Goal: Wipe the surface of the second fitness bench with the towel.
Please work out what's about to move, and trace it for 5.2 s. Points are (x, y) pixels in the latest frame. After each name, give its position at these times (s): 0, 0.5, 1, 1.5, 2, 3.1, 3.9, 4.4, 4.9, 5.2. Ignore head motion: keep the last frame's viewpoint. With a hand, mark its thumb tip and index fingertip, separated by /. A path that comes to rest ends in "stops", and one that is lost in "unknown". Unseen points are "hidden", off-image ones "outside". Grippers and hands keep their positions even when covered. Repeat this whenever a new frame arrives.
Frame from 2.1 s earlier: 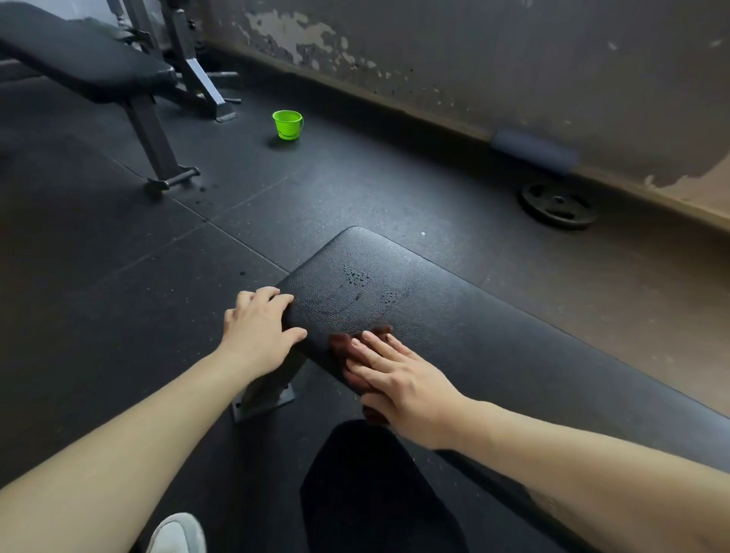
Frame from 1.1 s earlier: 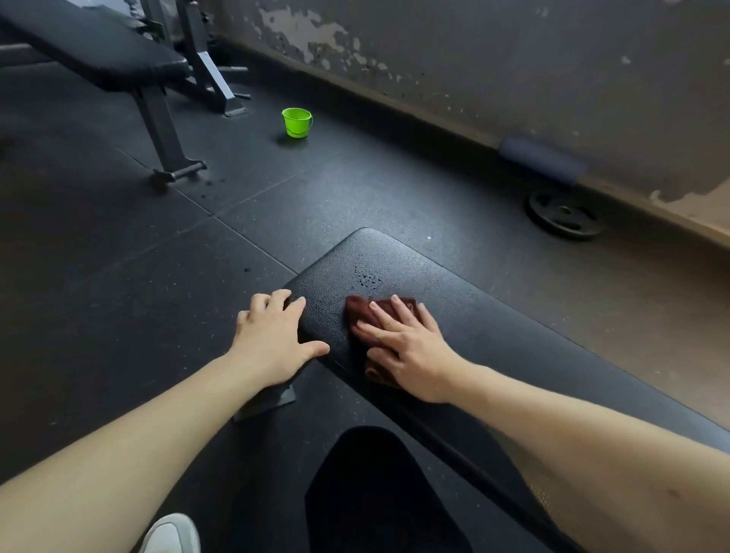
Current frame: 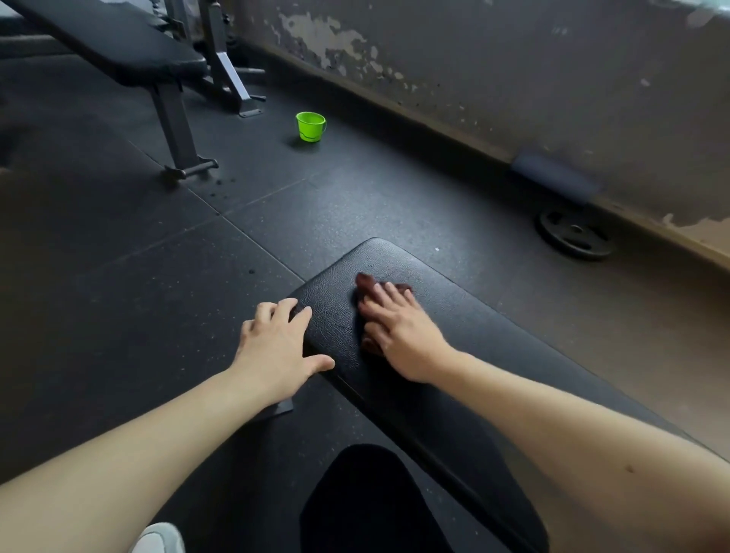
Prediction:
dark brown towel: (378, 303) (390, 245) (369, 248) (346, 306) (357, 309) (342, 302) (308, 288) (320, 323) (358, 365) (337, 346)
left hand: (336, 353)/(308, 299) (335, 353)/(307, 298) (335, 350)/(307, 296) (335, 350)/(306, 298) (334, 354)/(297, 300) (307, 333)/(275, 301) (303, 341)/(276, 313) (304, 344)/(279, 317) (299, 344)/(278, 317) (296, 343)/(278, 317)
right hand: (371, 319)/(364, 294) (376, 255)/(376, 241) (359, 259)/(354, 244) (346, 330)/(331, 308) (351, 333)/(342, 305) (336, 317)/(327, 292) (313, 304)/(291, 286) (339, 346)/(311, 329) (380, 397)/(348, 376) (348, 370)/(326, 351)

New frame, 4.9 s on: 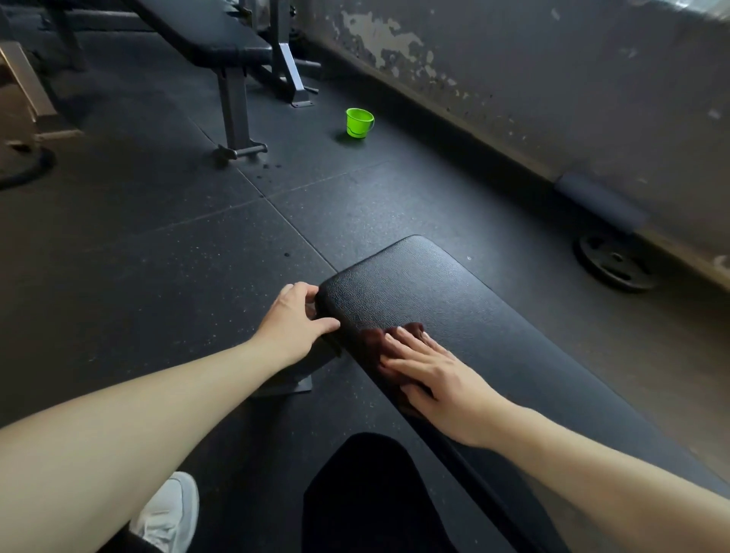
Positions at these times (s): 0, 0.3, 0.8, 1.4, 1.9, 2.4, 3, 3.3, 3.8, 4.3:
dark brown towel: (391, 351) (373, 331) (369, 284) (338, 281) (413, 276) (710, 503) outside outside hidden hidden
left hand: (336, 323)/(319, 296) (334, 322)/(319, 296) (345, 280)/(335, 259) (328, 246)/(313, 243) (413, 239)/(400, 235) outside/(721, 463) outside outside unknown
right hand: (409, 385)/(380, 361) (382, 354)/(361, 334) (387, 264)/(367, 250) (368, 272)/(360, 266) (443, 270)/(442, 275) outside outside unknown

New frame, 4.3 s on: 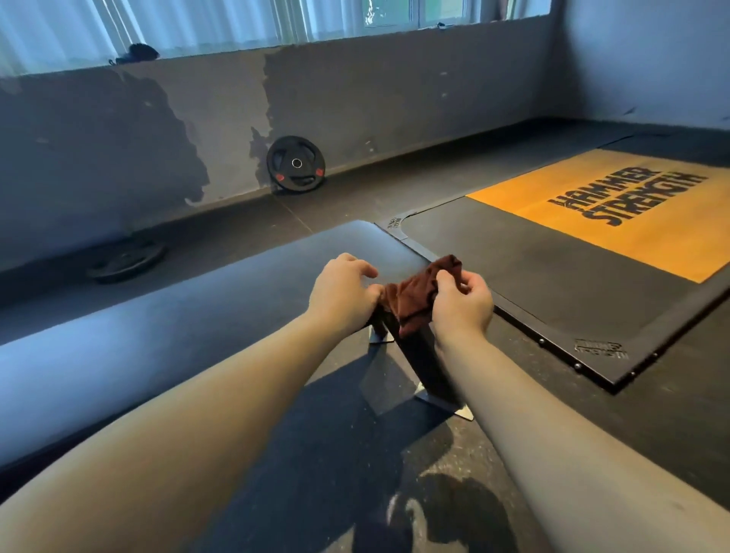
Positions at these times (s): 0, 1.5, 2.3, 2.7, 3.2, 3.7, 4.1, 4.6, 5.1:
dark brown towel: (416, 296) (385, 319) (398, 306) (366, 327) (344, 349) (349, 335) (385, 316) (352, 341) (313, 366)
left hand: (379, 280)/(377, 272) (355, 300)/(357, 288) (315, 311)/(309, 307) (313, 314)/(308, 312) (312, 315)/(307, 311) (312, 315)/(307, 311) (309, 315)/(306, 310) (308, 315)/(307, 308) (280, 331)/(282, 321)
right hand: (449, 272)/(449, 271) (407, 293)/(412, 292) (423, 278)/(428, 275) (386, 299)/(390, 298) (358, 320)/(364, 318) (361, 313)/(368, 308) (396, 298)/(399, 294) (367, 315)/(369, 311) (324, 339)/(327, 341)

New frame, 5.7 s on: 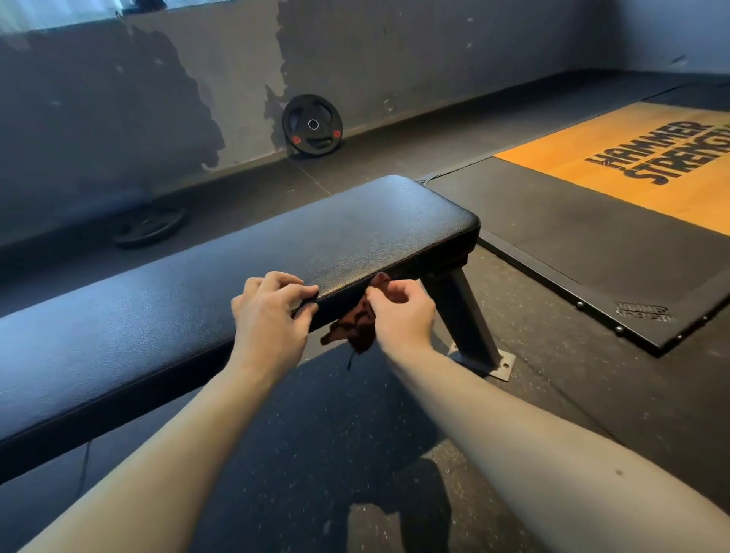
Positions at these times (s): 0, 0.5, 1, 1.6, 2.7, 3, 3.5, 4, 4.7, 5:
dark brown towel: (358, 318) (392, 292) (427, 273) (373, 303) (342, 321) (328, 332) (292, 346) (358, 302) (257, 401) (209, 441)
left hand: (312, 303)/(315, 289) (309, 305)/(317, 289) (305, 306)/(316, 288) (301, 309)/(309, 295) (249, 322)/(249, 311) (246, 326)/(249, 314) (233, 332)/(232, 320) (220, 341)/(220, 327) (220, 381)/(219, 367) (202, 431)/(187, 433)
right hand: (375, 287)/(380, 287) (407, 264)/(416, 269) (454, 240)/(460, 247) (387, 279)/(401, 275) (357, 291)/(364, 294) (334, 305)/(345, 304) (305, 317)/(317, 320) (372, 274)/(382, 272) (275, 376)/(260, 363) (230, 401)/(206, 386)

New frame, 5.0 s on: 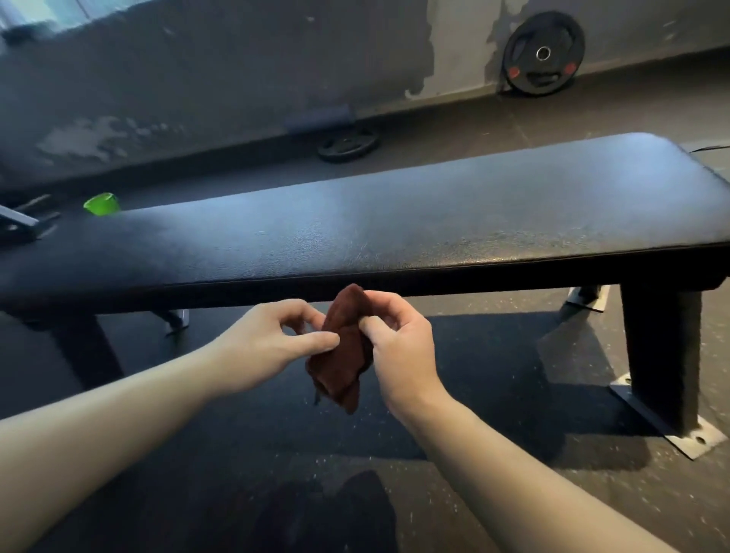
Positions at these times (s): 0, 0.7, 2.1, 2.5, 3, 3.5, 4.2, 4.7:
dark brown towel: (341, 349) (333, 349) (413, 302) (308, 307) (357, 297) (332, 304) (307, 302) (238, 313)
left hand: (339, 338)/(328, 334) (330, 334)/(345, 320) (266, 280)/(265, 268) (244, 284)/(246, 269) (223, 284)/(223, 273) (219, 290)/(219, 275) (213, 288)/(207, 273) (198, 288)/(193, 275)
right hand: (366, 324)/(353, 303) (348, 316)/(348, 326) (434, 280)/(444, 285) (326, 290)/(335, 295) (382, 273)/(382, 281) (349, 280)/(357, 288) (325, 275)/(335, 282) (247, 296)/(255, 304)

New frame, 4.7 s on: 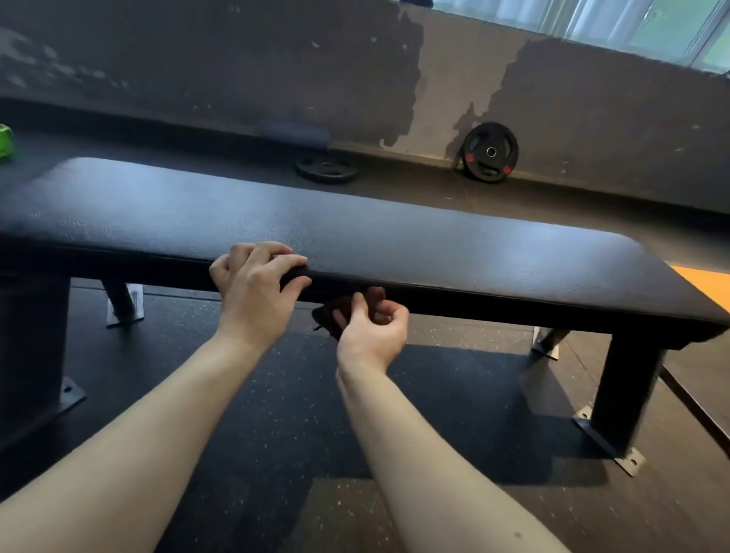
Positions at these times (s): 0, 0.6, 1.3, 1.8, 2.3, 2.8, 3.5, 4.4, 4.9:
dark brown towel: (346, 311) (353, 305) (343, 301) (356, 300) (263, 297) (283, 296) (229, 341) (258, 291) (276, 289)
left hand: (308, 276)/(301, 261) (287, 272)/(279, 258) (274, 272)/(269, 258) (261, 267)/(258, 258) (225, 263)/(227, 254) (227, 262)/(227, 255) (240, 315)/(239, 295) (262, 287)/(252, 271) (273, 277)/(266, 288)
right hand: (358, 295)/(370, 305) (370, 286)/(379, 297) (358, 282)/(370, 293) (380, 276)/(390, 288) (285, 272)/(297, 286) (301, 277)/(312, 288) (250, 308)/(243, 301) (314, 278)/(310, 266) (313, 287)/(309, 267)

